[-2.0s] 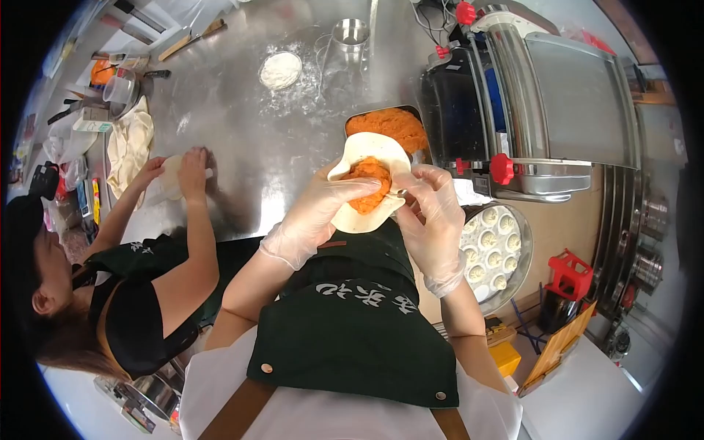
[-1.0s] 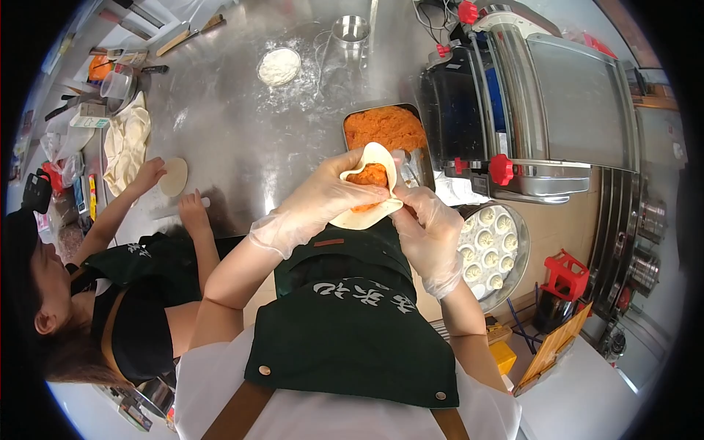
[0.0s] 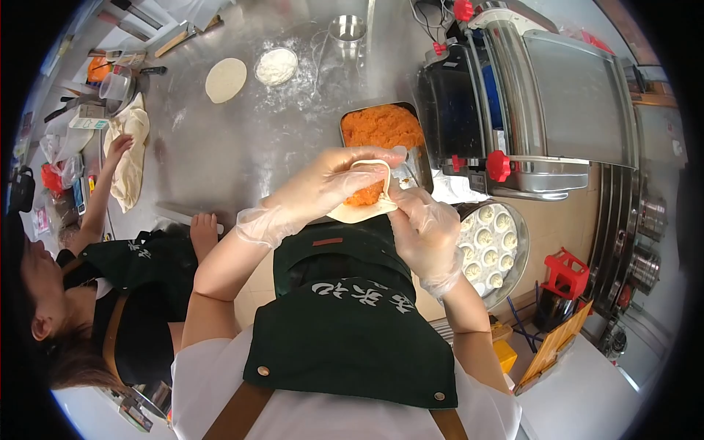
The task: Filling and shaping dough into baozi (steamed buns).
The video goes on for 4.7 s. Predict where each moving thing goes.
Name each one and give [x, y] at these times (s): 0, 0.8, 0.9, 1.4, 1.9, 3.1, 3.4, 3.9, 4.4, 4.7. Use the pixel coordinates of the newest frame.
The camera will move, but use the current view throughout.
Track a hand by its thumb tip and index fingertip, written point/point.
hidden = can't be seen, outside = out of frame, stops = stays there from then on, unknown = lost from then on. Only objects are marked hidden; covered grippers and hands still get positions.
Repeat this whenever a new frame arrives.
pleated baozi with orange filling: [366, 191] [364, 174] [364, 175] [372, 176] [375, 182] [381, 169] [379, 165] [389, 172] [400, 178] [417, 198]
left hand: [387, 170]/[398, 158] [373, 169]/[385, 148] [373, 170]/[385, 148] [375, 177]/[391, 158] [383, 184]/[401, 162] [374, 172]/[391, 138] [382, 168]/[391, 134] [395, 173]/[401, 135] [381, 137]/[415, 157] [452, 151]/[447, 190]
right hand: [396, 202]/[395, 192] [380, 196]/[385, 186] [381, 195]/[388, 184] [381, 196]/[389, 181] [384, 192]/[389, 184] [386, 179]/[387, 170] [384, 177]/[388, 172] [397, 178]/[402, 166] [419, 192]/[428, 183] [435, 222]/[435, 209]

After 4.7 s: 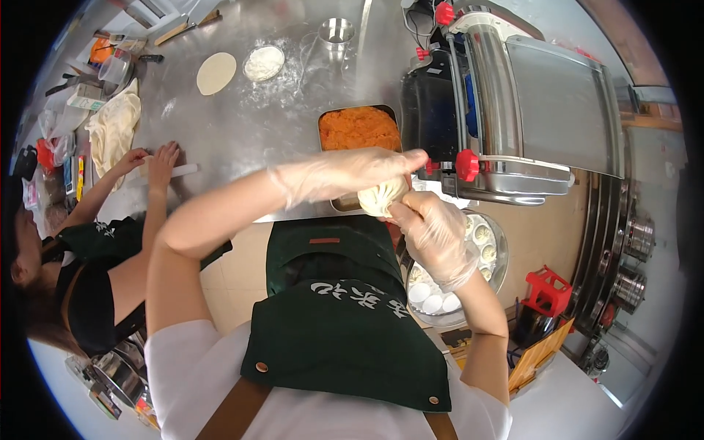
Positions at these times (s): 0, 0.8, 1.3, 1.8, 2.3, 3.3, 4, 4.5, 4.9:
pleated baozi with orange filling: [382, 195] [394, 202] [329, 249] [292, 276] [290, 193] stops
left hand: [417, 146]/[413, 188] [357, 177]/[411, 178] [302, 198]/[357, 232] [276, 246]/[311, 268] [246, 201]/[271, 175] unknown
right hand: [398, 219]/[396, 204] [397, 223]/[412, 197] [336, 261]/[329, 253] [296, 290]/[287, 287] [287, 214]/[306, 174] [304, 210]/[309, 171] [305, 206]/[310, 172] [301, 207]/[307, 174] [315, 201]/[317, 171]

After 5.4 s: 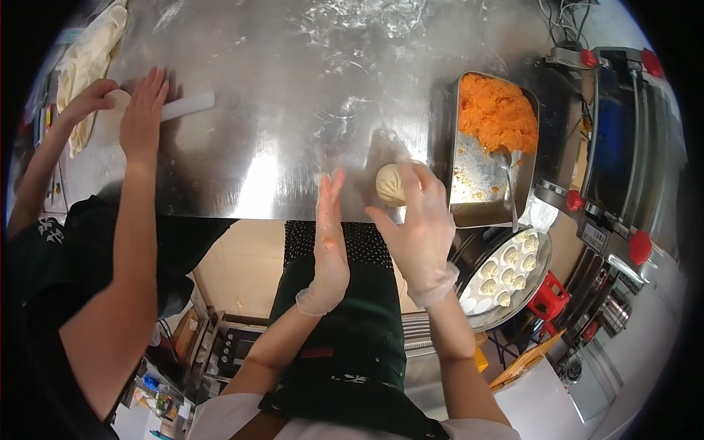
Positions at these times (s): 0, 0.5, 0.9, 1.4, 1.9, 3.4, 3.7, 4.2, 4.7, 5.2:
pleated baozi with orange filling: [392, 185] [413, 232] [469, 312] [487, 314] [499, 315] hidden hidden hidden hidden hidden
round flat dough wrapper: outside outside outside outside outside outside outside outside [503, 132] [463, 177]
left hand: [330, 251]/[327, 172] [387, 240]/[405, 206] [473, 306]/[464, 293] [464, 300]/[455, 292] [444, 297]/[433, 289] [266, 186]/[271, 172] [265, 103]/[278, 93] [277, 91]/[305, 83] [467, 63]/[508, 53] [443, 131]/[484, 111]
right hand: [377, 213]/[408, 160] [403, 243]/[426, 207] [455, 320]/[478, 303] [484, 313]/[491, 313] [488, 329]/[499, 330] outside outside outside [525, 224]/[539, 217] [508, 207]/[510, 202]

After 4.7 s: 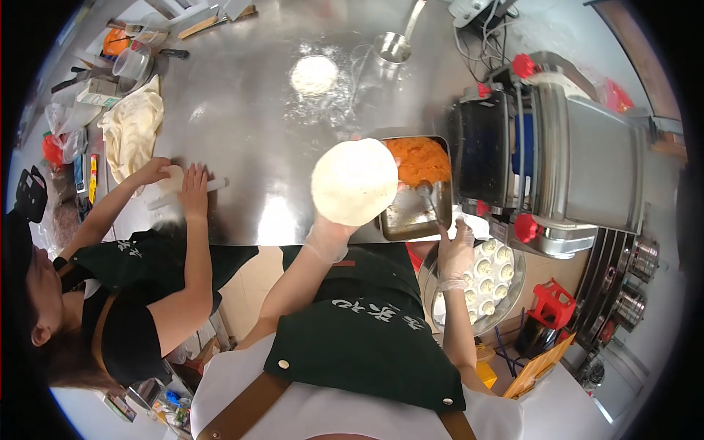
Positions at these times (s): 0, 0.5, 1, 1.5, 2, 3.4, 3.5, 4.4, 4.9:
round flat dough wrapper: [354, 181] [367, 209] [362, 212] [364, 212] [362, 211] [398, 196] [398, 199] [391, 199] [396, 195]
metal spoon: [430, 202] [427, 201] [442, 162] [443, 175] [435, 187] [400, 197] [399, 197] [402, 198] [405, 200]
left hand: [331, 158]/[359, 141] [335, 185]/[365, 168] [345, 193]/[368, 189] [347, 192]/[370, 190] [347, 192]/[369, 190] [397, 169]/[407, 174] [400, 170]/[409, 179] [416, 199]/[412, 174] [389, 169]/[412, 166]
right hand: [441, 229]/[454, 222] [437, 220]/[438, 216] [445, 193]/[450, 168] [446, 206]/[449, 181] [448, 210]/[446, 188] [412, 238]/[411, 211] [412, 238]/[412, 210] [413, 237]/[413, 216] [420, 244]/[418, 218]

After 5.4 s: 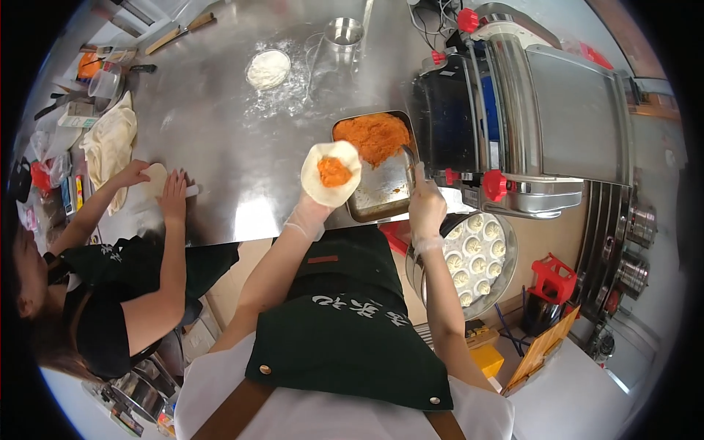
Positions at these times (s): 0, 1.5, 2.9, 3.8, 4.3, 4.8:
round flat dough wrapper: [331, 173] [326, 181] [339, 167] [344, 161] [344, 160] [340, 157]
metal spoon: [411, 156] [394, 166] [364, 158] [368, 172] [365, 158] [360, 164]
left hand: [331, 153]/[345, 155] [331, 169]/[339, 163] [370, 168]/[367, 155] [362, 149]/[366, 137] [359, 148]/[369, 140] [340, 134]/[352, 129]
right hand: [422, 188]/[421, 163] [401, 187]/[397, 174] [386, 205]/[376, 176] [398, 214]/[385, 186] [390, 202]/[380, 176] [377, 207]/[374, 181]

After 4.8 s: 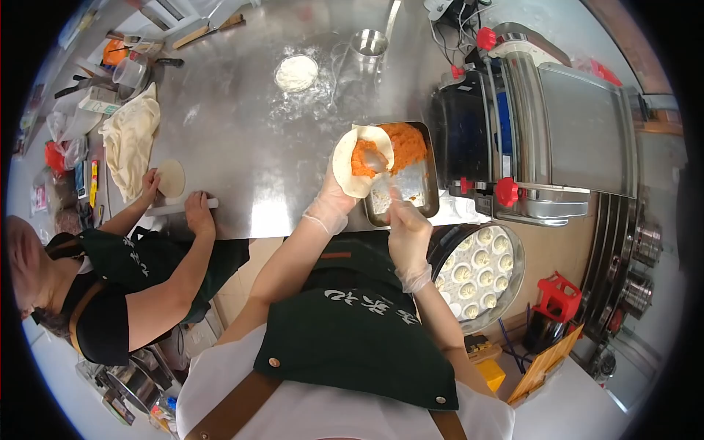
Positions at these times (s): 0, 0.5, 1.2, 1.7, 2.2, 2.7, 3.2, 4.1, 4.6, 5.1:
round flat dough wrapper: [362, 161] [363, 158] [364, 162] [362, 160] [357, 166] [370, 167] [369, 178] [365, 193] [369, 197] [370, 202]
metal spoon: [381, 168] [386, 159] [373, 166] [381, 166] [411, 182] hidden hidden hidden hidden hidden
left hand: [364, 139]/[375, 135] [353, 131]/[383, 133] [382, 151]/[384, 148] [359, 137]/[379, 139] [347, 138]/[376, 133] [353, 138]/[391, 128] [383, 167]/[382, 136] [384, 186]/[391, 150] [395, 199]/[407, 158] [380, 197]/[385, 177]
right hand: [395, 210]/[393, 185] [390, 211]/[393, 181] [406, 204]/[392, 179] [402, 207]/[396, 188] [409, 200]/[417, 184] [400, 197]/[406, 189] [398, 201]/[410, 197] [405, 210]/[411, 198] [412, 213]/[414, 189] [403, 217]/[409, 202]

